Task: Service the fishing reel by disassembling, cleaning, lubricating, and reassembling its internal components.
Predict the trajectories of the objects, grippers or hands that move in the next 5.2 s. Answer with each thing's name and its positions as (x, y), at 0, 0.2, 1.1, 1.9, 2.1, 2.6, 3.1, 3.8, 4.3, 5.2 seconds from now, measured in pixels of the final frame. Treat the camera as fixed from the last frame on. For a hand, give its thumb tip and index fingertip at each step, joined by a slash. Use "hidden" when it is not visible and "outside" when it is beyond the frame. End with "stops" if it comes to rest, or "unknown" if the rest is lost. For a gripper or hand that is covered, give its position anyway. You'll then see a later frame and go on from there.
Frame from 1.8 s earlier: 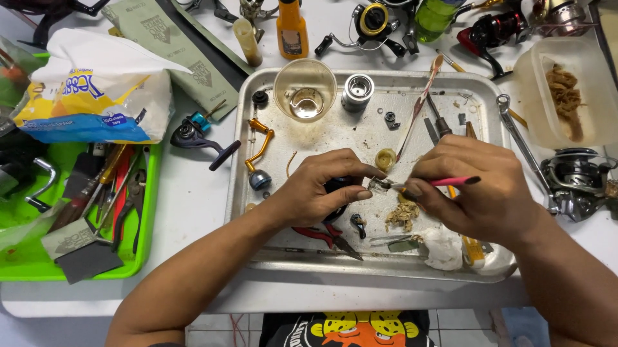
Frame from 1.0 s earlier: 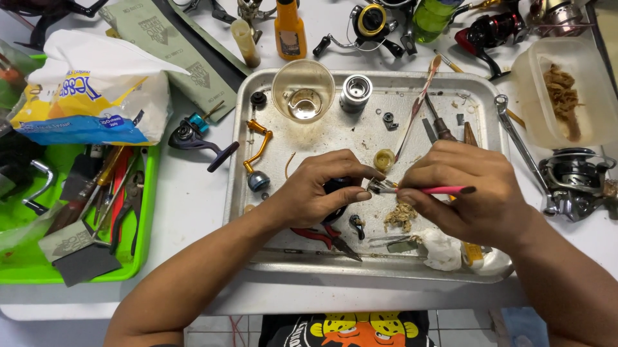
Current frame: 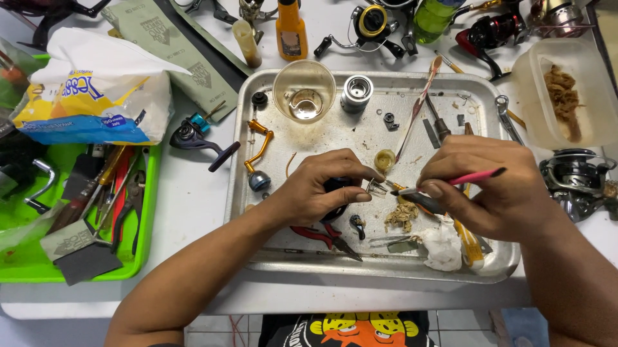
pink-handled small brush: (454, 181) (439, 186) (425, 134) (416, 173) (414, 176) (413, 180) stops
dark blue reel rotor: (336, 193) (336, 193) (319, 173) (318, 172) (316, 173) (303, 154) (295, 156) (296, 156) (302, 157) (301, 143)
small silver metal bracket: (376, 187) (375, 187) (347, 142) (346, 141) (345, 138) (319, 112) (313, 113) (313, 115) (315, 117) (304, 104)
left hand: (369, 198)/(381, 177) (369, 197)/(382, 176) (339, 151)/(352, 133) (338, 152)/(351, 132) (335, 148)/(347, 130) (312, 123)/(321, 105) (306, 125)/(319, 106) (307, 126)/(316, 104) (308, 123)/(314, 102) (292, 107)/(304, 96)
right hand: (419, 187)/(417, 188) (408, 190)/(408, 188) (446, 158)/(422, 139) (420, 185)/(426, 174) (417, 187)/(424, 172) (358, 205)/(362, 193) (316, 225)/(326, 222) (311, 213)/(318, 218) (306, 220)/(312, 211) (311, 215)/(312, 214)

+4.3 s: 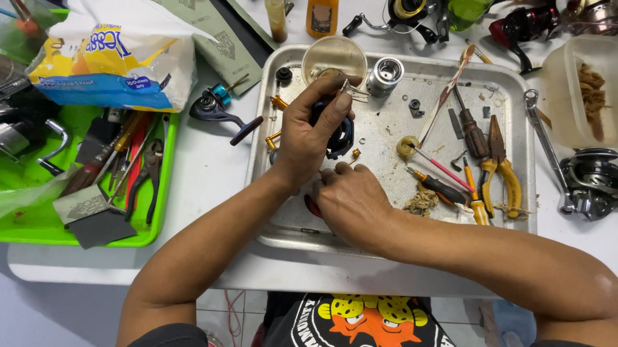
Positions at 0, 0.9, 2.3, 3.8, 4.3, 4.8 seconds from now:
dark blue reel rotor: (335, 132) (331, 120) (352, 144) (353, 153) (359, 157) (359, 148)
small silver metal bracket: (353, 91) (338, 78) (355, 87) (356, 104) stops
left hand: (346, 96)/(354, 75) (327, 80)/(339, 70) (343, 96)/(354, 84) (353, 104)/(363, 109) (357, 111)/(366, 119) (348, 106)/(358, 107)
right hand: (323, 202)/(329, 194) (329, 197)/(329, 196) (404, 168)/(394, 159) (387, 173)/(394, 162) (389, 177)/(384, 155) (396, 145)/(404, 115)

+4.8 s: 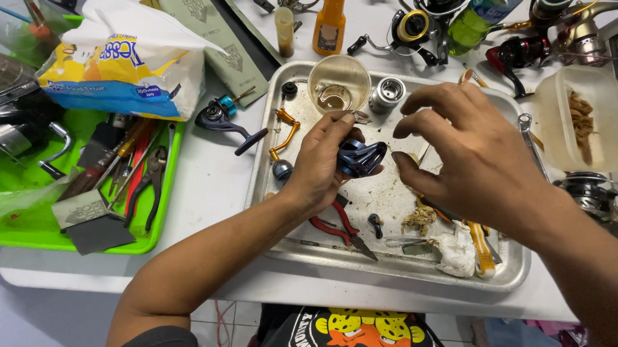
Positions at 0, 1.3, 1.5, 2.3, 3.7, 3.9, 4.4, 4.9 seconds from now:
dark blue reel rotor: (359, 158) (358, 158) (348, 147) (332, 129) (336, 132) (343, 137) stops
small silver metal bracket: (358, 117) (355, 114) (343, 102) (325, 90) (330, 94) stops
thin metal spring: hidden hidden hidden hidden (358, 190) (368, 160) (372, 127) hidden
left hand: (350, 117)/(359, 118) (346, 119)/(353, 114) (333, 108)/(341, 101) (315, 91)/(323, 91) (322, 95)/(328, 92) (328, 99)/(334, 98) (324, 102)/(331, 101) (322, 102)/(328, 100)
right hand: (395, 156)/(403, 127) (389, 160)/(385, 150) (389, 162)/(387, 145) (333, 227)/(339, 219) (364, 187)/(367, 180) (378, 150)/(388, 149) (380, 120)/(392, 123) (372, 123)/(384, 129)

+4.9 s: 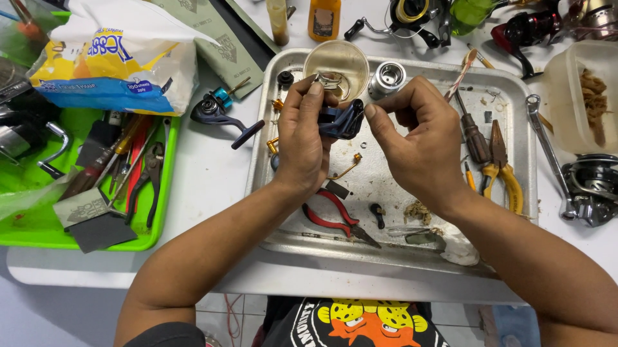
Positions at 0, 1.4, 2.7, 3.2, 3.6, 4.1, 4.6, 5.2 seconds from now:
dark blue reel rotor: (340, 120) (362, 161) (358, 157) (359, 158) (368, 175) (367, 186) (353, 144) (351, 135)
small silver metal bracket: (327, 82) (375, 119) (363, 112) (363, 113) (383, 131) (391, 149) (407, 118) (403, 168)
left hand: (316, 87)/(323, 84) (363, 118)/(378, 116) (351, 113)/(362, 115) (352, 114)/(365, 116) (371, 131)/(379, 135) (379, 147)/(387, 148) (334, 103)/(358, 124) (341, 117)/(353, 111)
right hand: (369, 106)/(381, 112) (392, 140)/(378, 96) (390, 157)/(392, 151) (387, 159)/(396, 143) (404, 133)/(399, 111) (396, 166)/(380, 129) (409, 140)/(405, 103) (405, 187)/(391, 151)

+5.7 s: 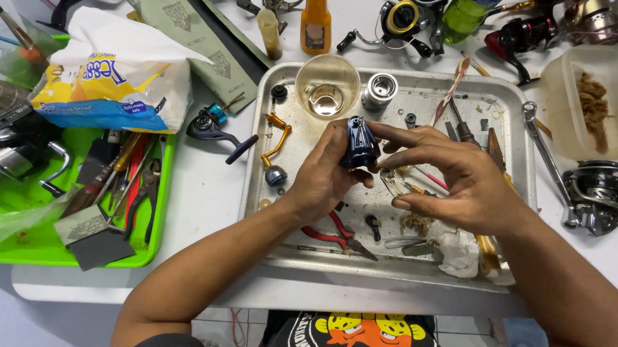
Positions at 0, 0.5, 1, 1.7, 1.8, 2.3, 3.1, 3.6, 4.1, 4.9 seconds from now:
dark blue reel rotor: (359, 144) (358, 152) (358, 155) (357, 155) (359, 158) (363, 164) (366, 167) stops
small silver metal bracket: (392, 184) (386, 192) (383, 196) (390, 176) (387, 181) (382, 177) hidden hidden hidden hidden
left hand: (341, 131)/(365, 126) (362, 159)/(371, 139) (363, 163)/(374, 142) (379, 184)/(370, 133) (379, 186)/(372, 138) (389, 189)/(374, 141) (390, 192)/(378, 149) (389, 189)/(379, 159) (390, 186)/(383, 152) (385, 187)/(383, 156)
right hand: (398, 203)/(380, 168) (391, 213)/(375, 179) (387, 215)/(374, 180) (397, 197)/(385, 168) (393, 201)/(382, 172) (383, 181)/(381, 187) (380, 167)/(388, 181) (380, 166)/(389, 184) (383, 157)/(392, 181) (382, 177)/(391, 177)

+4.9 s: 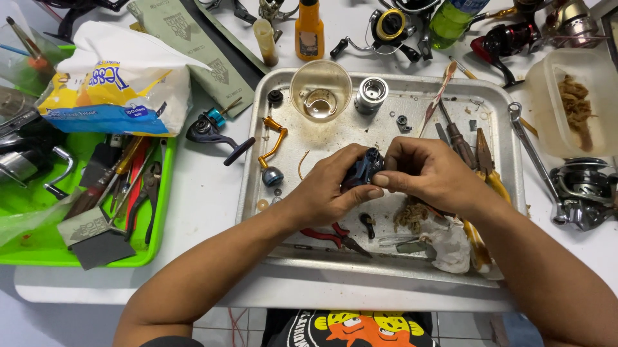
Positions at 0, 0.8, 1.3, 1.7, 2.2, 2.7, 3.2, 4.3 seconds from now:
dark blue reel rotor: (363, 171) (314, 109) (298, 103) (297, 103) (297, 101) (298, 102) (298, 103) (301, 99)
left hand: (380, 188)/(378, 159) (326, 123)/(324, 88) (311, 113)/(303, 84) (311, 112)/(304, 84) (309, 112)/(304, 85) (310, 111)/(305, 87) stops
right hand: (377, 179)/(386, 178) (422, 174)/(419, 159) (423, 150)/(423, 143) (423, 147)/(424, 143) (447, 124)/(451, 120) (457, 115)/(459, 116) (456, 116)/(457, 119) (466, 128)/(472, 121)

